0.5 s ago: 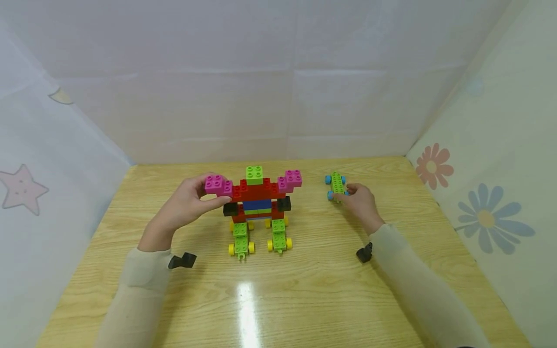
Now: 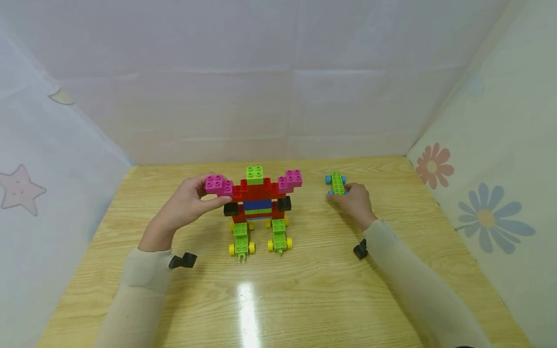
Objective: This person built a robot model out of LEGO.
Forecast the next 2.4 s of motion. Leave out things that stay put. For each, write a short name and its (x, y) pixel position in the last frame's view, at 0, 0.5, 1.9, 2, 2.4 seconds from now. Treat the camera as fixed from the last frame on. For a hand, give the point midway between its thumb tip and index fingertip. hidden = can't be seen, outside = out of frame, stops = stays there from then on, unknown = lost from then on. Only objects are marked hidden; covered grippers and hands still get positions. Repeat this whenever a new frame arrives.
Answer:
lime green LEGO car base with blue wheels: (337, 185) (339, 183) (322, 158) (317, 154) (300, 147)
right hand: (331, 190) (333, 191) (317, 167) (314, 163) (299, 157)

